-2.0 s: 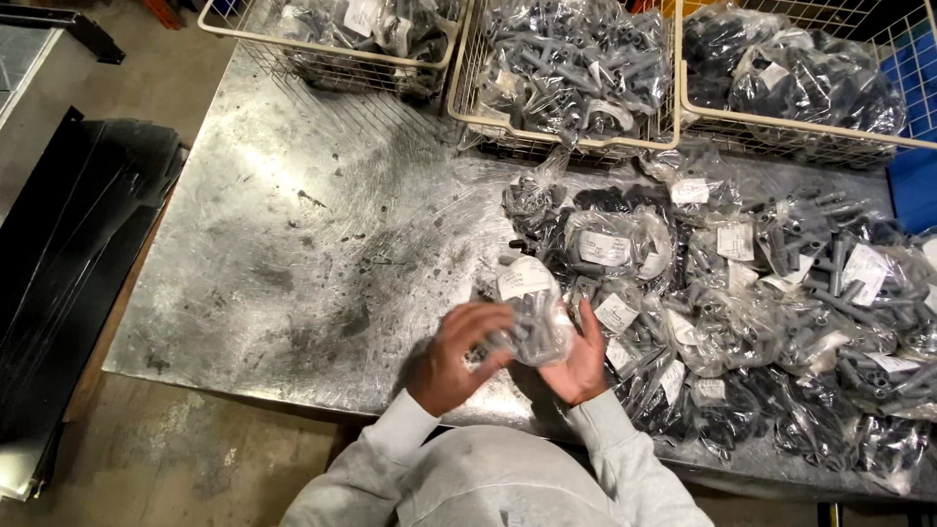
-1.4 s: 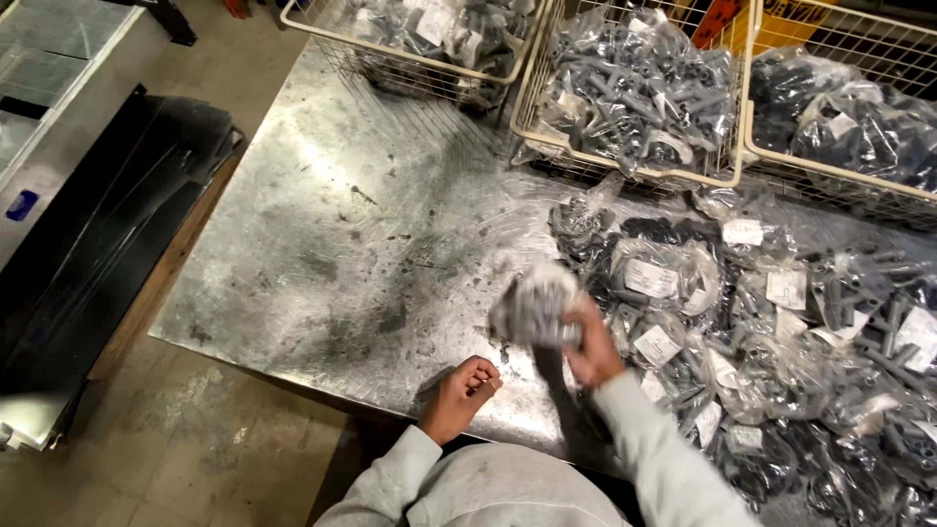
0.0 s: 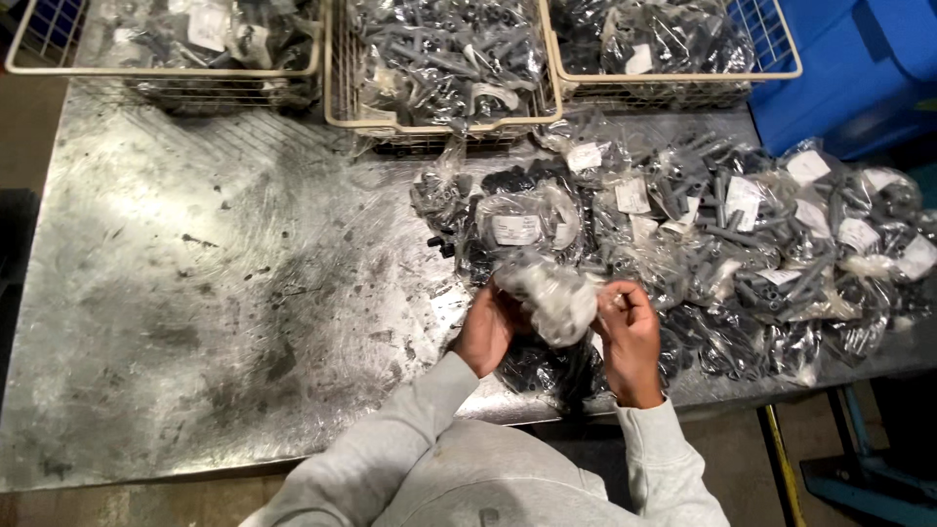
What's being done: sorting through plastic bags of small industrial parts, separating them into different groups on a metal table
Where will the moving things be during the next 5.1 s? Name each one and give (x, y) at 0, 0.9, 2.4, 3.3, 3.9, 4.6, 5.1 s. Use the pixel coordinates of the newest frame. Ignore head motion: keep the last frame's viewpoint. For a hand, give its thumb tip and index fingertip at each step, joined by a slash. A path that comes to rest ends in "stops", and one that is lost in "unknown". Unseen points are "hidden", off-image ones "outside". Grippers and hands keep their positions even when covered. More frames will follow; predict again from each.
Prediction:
large bag of black parts: (549, 366) (549, 366) (533, 373) (663, 120) outside stops
bag of gray tubes with large white label: (517, 227) (517, 227) (517, 227) (517, 227) (527, 214) (523, 325) (493, 344)
left hand: (495, 283)/(517, 270) (389, 166)/(362, 146) (468, 328)/(503, 339) (619, 43)/(620, 44) (555, 232)/(547, 178) (548, 238)/(557, 218) (448, 334)/(453, 330)
right hand: (602, 291)/(607, 286) (545, 293)/(542, 271) (622, 346)/(550, 332) (813, 135)/(774, 123) (741, 254)/(704, 240) (556, 298)/(551, 283) (539, 304)/(545, 300)

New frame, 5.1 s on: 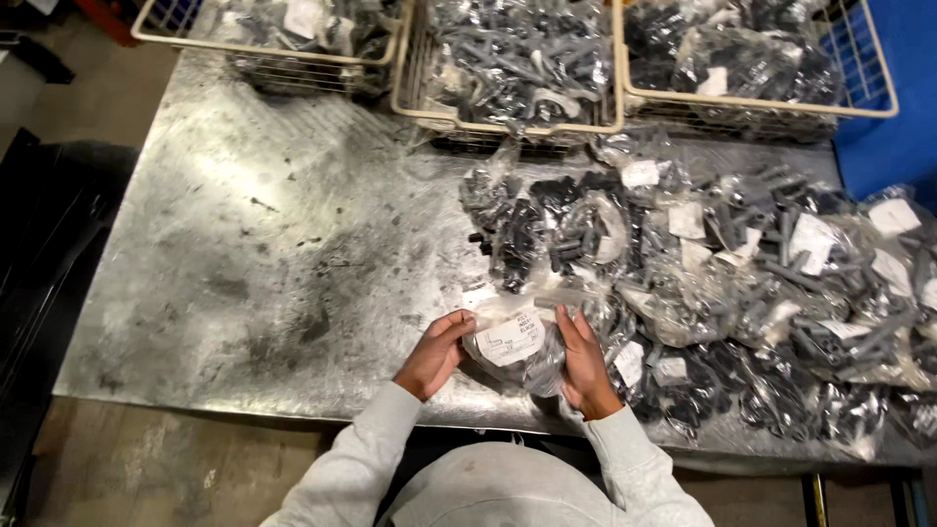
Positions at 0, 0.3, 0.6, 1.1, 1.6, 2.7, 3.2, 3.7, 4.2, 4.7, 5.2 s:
bag of gray tubes with large white label: (512, 344) (471, 370) (419, 376) outside hidden hidden hidden hidden hidden hidden hidden
loose clear bag of black fittings: (517, 246) (517, 246) (517, 246) (517, 246) (517, 246) (540, 309) (554, 345) (521, 332) (519, 335) (541, 339) (774, 26)
left hand: (469, 326)/(475, 323) (427, 341)/(445, 337) (389, 342)/(393, 344) outside (448, 243)/(449, 237) (614, 336)/(623, 326) (534, 311)/(528, 297) (473, 237)/(483, 248) (440, 273)/(475, 302) (485, 284)/(478, 283) outside
right hand: (564, 311)/(573, 311) (515, 331)/(512, 323) (453, 350)/(451, 345) outside (499, 289)/(496, 277) (575, 285)/(537, 283) (587, 284)/(544, 288) (587, 273)/(535, 283) (579, 310)/(553, 313) (604, 343)/(583, 339) outside/(902, 32)

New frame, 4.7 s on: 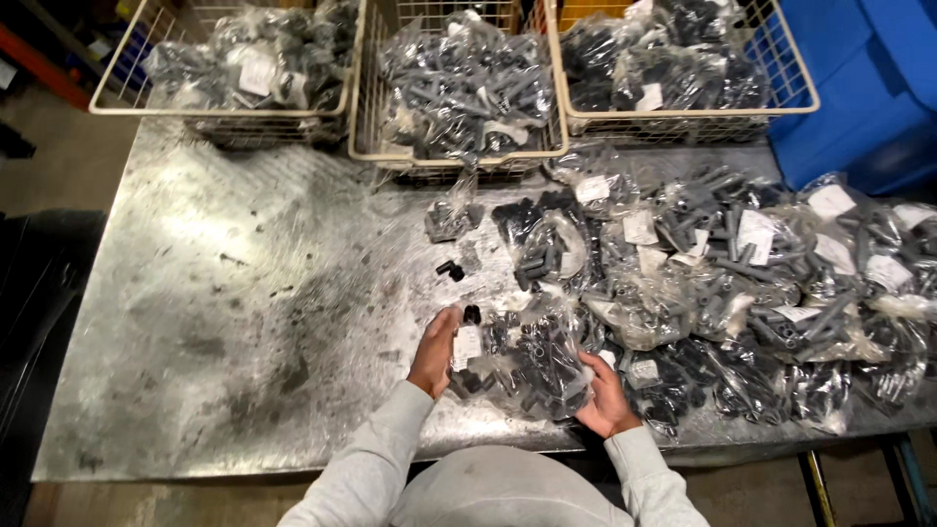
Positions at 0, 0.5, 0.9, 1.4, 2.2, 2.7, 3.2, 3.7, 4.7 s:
loose clear bag of black fittings: (524, 356) (694, 41) (647, 70) stops
few loose black fittings: (449, 269) (455, 272) (460, 273) (574, 359) hidden hidden hidden hidden hidden
few loose gray tubes: (530, 271) (530, 271) (530, 271) (530, 271) (544, 263) (453, 330) (210, 73) hidden hidden
left hand: (458, 312)/(452, 311) outside (468, 286)/(467, 271) (568, 339)/(573, 306) (541, 275)/(547, 262) (465, 329)/(461, 319) (238, 73)/(202, 49) (300, 229)/(295, 212) (539, 336)/(531, 290)
right hand: (582, 354)/(561, 353) (867, 67)/(791, 49) (613, 300)/(594, 296) (603, 336)/(574, 325) (773, 184)/(719, 176) (583, 361)/(554, 361) (525, 359)/(501, 359) (500, 383)/(482, 387) (589, 392)/(582, 384)

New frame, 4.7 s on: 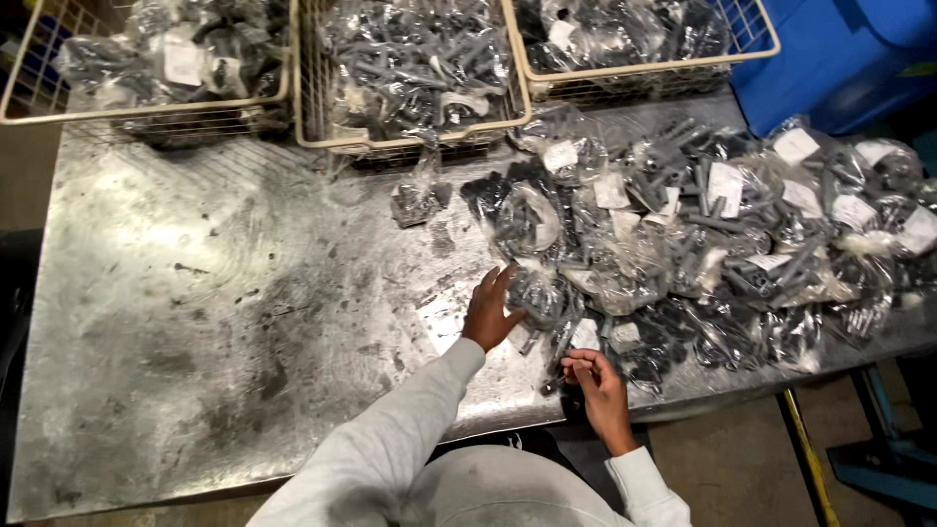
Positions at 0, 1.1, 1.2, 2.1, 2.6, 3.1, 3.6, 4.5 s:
small clear bag of gray fittings: (537, 296) (476, 332) (459, 345) hidden hidden hidden hidden hidden
tiny bag of short gray tubes: (419, 199) (419, 199) (419, 199) (420, 199) (442, 212) (438, 351) hidden hidden
left hand: (523, 310)/(510, 266) (425, 323)/(441, 317) (419, 340)/(429, 332) (409, 215)/(392, 202) (443, 223)/(426, 208) (414, 357)/(406, 342) (31, 127)/outside (555, 333)/(551, 334)
right hand: (577, 361)/(570, 353) (509, 294)/(464, 317) (486, 304)/(451, 323) (527, 225)/(518, 226) (559, 358)/(548, 355) (457, 322)/(442, 328) (274, 52)/(280, 50) (586, 378)/(598, 361)

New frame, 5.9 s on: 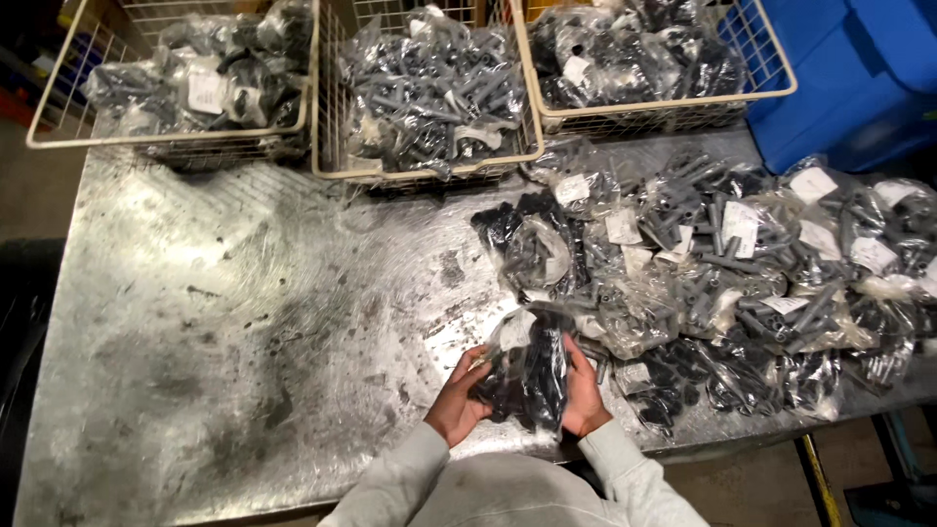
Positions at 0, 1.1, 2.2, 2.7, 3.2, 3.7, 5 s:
small labeled bag of gray tubes: (632, 300) (622, 292) (402, 414) (102, 212) hidden hidden hidden
clear bag of gray tubes with curled label: (537, 256) (537, 256) (537, 256) (537, 256) (537, 256) (541, 250) (565, 363)
left hand: (490, 358)/(494, 344) (616, 284)/(620, 274) (380, 413)/(378, 406) (20, 274)/outside (387, 312)/(375, 296) (528, 245)/(520, 211) (540, 364)/(540, 345)
right hand: (562, 332)/(534, 335) (632, 368)/(626, 360) (423, 399)/(430, 397) (230, 199)/(217, 207) (460, 342)/(458, 329) (568, 391)/(558, 388) (587, 364)/(586, 347)

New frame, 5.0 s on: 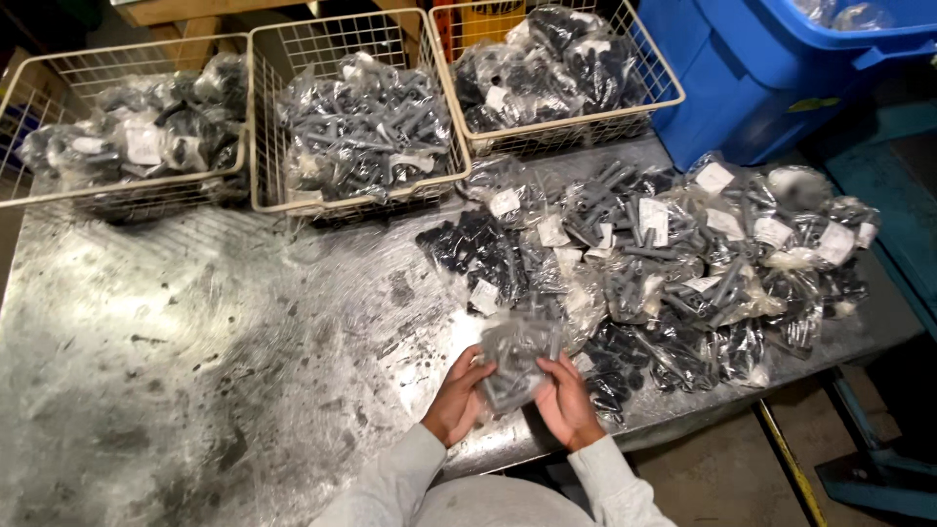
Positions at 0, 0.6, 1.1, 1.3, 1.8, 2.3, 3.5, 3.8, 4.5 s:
clear bag of gray tubes with curled label: (517, 360) (512, 385) (445, 404) (349, 332) hidden hidden hidden hidden hidden
wide bag of small black fittings: (474, 256) (474, 256) (474, 256) (474, 256) (474, 256) (477, 253) (522, 368) (564, 64) hidden
crinkled clear bag of gray tubes: (568, 305) (568, 305) (568, 305) (568, 305) (568, 305) (568, 305) (568, 305) (568, 305) (559, 323)
left hand: (493, 364)/(493, 348) (486, 378)/(483, 367) (419, 400)/(415, 390) (322, 366)/(300, 323) (353, 303)/(348, 294) (492, 304)/(492, 297) (488, 337)/(508, 340) (448, 72)/(455, 60) (537, 316)/(534, 322)
right hand: (538, 359)/(537, 344) (535, 386)/(549, 371) (459, 390)/(463, 375) (381, 306)/(378, 292) (408, 329)/(402, 318) (549, 405)/(540, 402) (577, 318)/(539, 319) (739, 69)/(656, 55) (585, 379)/(579, 377)

